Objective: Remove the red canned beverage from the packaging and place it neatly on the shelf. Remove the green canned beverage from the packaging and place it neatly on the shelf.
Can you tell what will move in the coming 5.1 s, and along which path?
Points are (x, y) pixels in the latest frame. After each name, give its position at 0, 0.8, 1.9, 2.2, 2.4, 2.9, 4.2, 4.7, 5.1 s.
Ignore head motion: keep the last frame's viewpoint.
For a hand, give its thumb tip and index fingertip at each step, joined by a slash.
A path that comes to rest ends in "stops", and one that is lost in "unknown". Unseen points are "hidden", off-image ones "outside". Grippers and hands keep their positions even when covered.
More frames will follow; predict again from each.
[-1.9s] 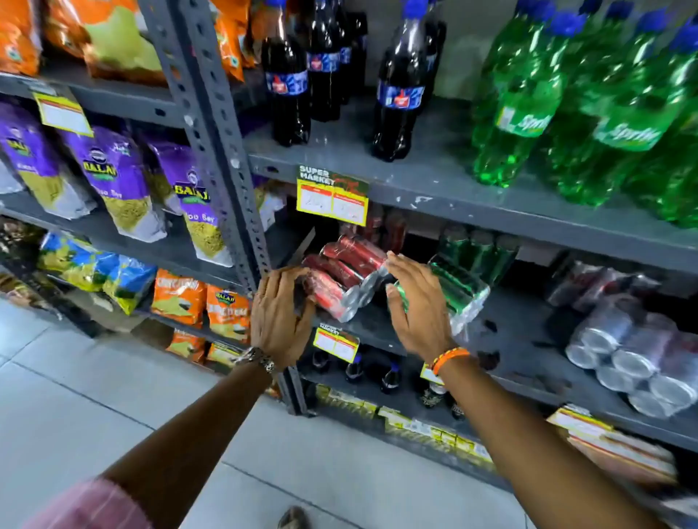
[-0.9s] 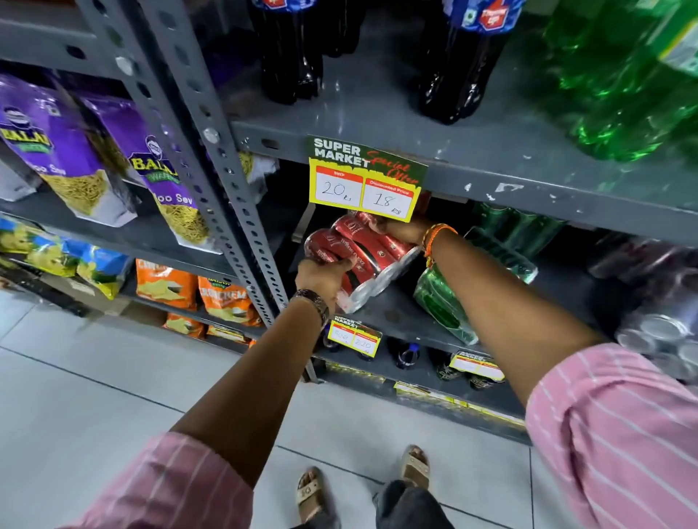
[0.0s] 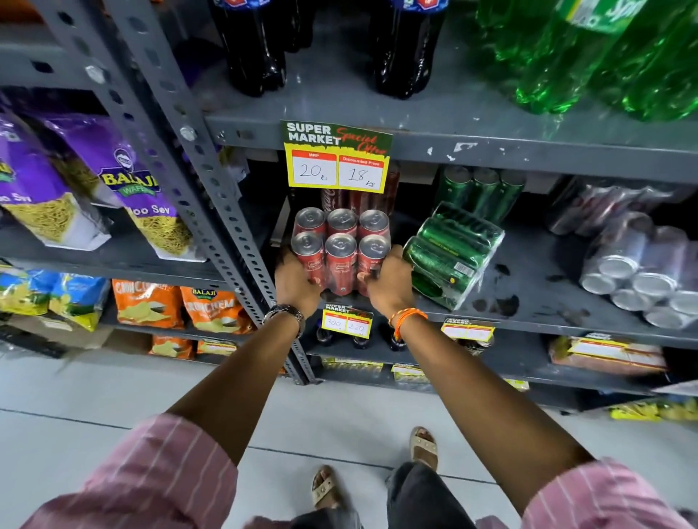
six-pack of red cans: (340, 247) (343, 250) (352, 248) (355, 243) (348, 239) (343, 242) (315, 245) stops
six-pack of green cans: (452, 255) (452, 255) (452, 255) (452, 255) (452, 255) (452, 255) (473, 238) (485, 254) (490, 255)
left hand: (324, 277)/(306, 264) (350, 252)/(347, 251) (387, 256)/(333, 263) (362, 242)/(317, 254) (338, 229)/(314, 228) (315, 219)/(301, 198) (483, 248)/(451, 247) (469, 291)/(440, 262) (459, 222)/(452, 211)
right hand: (365, 277)/(385, 258) (378, 231)/(378, 228) (355, 206)/(343, 195) (371, 207)/(372, 204) (384, 216)/(394, 223) (374, 238)/(386, 246) (493, 218)/(500, 208) (516, 283)/(528, 262) (520, 270)/(535, 251)

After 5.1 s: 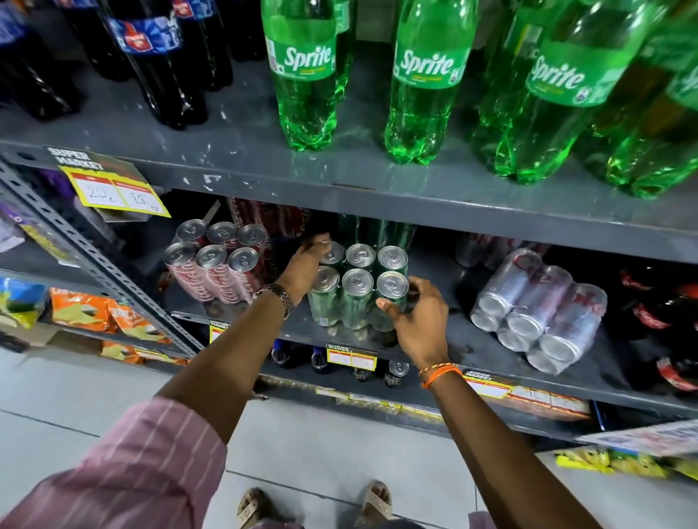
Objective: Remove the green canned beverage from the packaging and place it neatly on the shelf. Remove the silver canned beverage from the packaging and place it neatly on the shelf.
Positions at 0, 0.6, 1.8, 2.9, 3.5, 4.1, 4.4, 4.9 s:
six-pack of silver cans: (539, 310) (539, 310) (539, 310) (539, 310) (527, 309) (516, 287) (513, 295) (514, 307)
left hand: (325, 248)/(329, 237) (325, 289)/(332, 281) (305, 254)/(315, 252) (372, 269)/(377, 259) (530, 284)/(510, 296) (514, 297)/(500, 275) (505, 324)/(491, 294) (506, 346)/(475, 313)
right hand: (376, 301)/(402, 282) (397, 270)/(399, 240) (393, 285)/(399, 257) (515, 276)/(515, 265) (575, 299)/(584, 320) (561, 292)/(568, 292) (556, 322)/(577, 303) (584, 318)/(594, 307)

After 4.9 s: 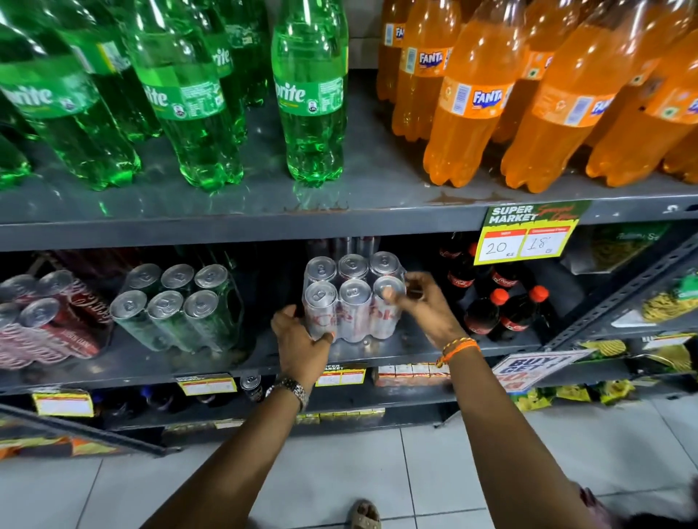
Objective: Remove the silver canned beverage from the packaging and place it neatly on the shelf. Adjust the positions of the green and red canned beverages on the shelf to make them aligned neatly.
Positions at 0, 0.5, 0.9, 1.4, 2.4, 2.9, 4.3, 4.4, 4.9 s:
left hand: (333, 335)/(304, 311) (340, 290)/(314, 291) (307, 260)/(305, 270) (383, 323)/(344, 311) (320, 304)/(301, 285) (329, 331)/(309, 308) (153, 345)/(128, 326) (158, 346)/(130, 317) (144, 344)/(127, 328)
right hand: (380, 294)/(399, 281) (391, 265)/(380, 260) (388, 283)/(381, 289) (337, 240)/(337, 245) (380, 315)/(388, 295) (375, 322)/(385, 305) (204, 338)/(236, 303) (197, 333)/(229, 304) (196, 330)/(217, 311)

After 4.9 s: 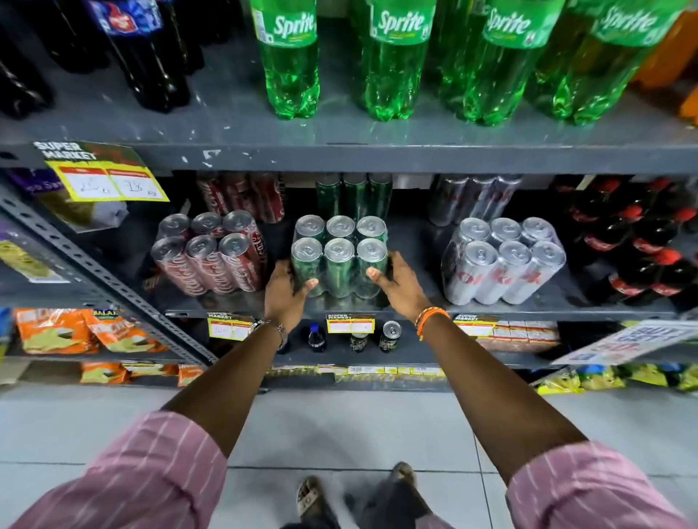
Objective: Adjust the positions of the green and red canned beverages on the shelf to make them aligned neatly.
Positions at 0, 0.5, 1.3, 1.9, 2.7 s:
left hand: (317, 280)/(297, 266) (315, 290)/(296, 274) (227, 295)/(191, 277) (193, 285)/(191, 281) (182, 291)/(169, 273)
right hand: (368, 270)/(376, 256) (370, 274)/(377, 262) (334, 266)/(355, 238) (234, 274)/(247, 258) (237, 288)/(246, 268)

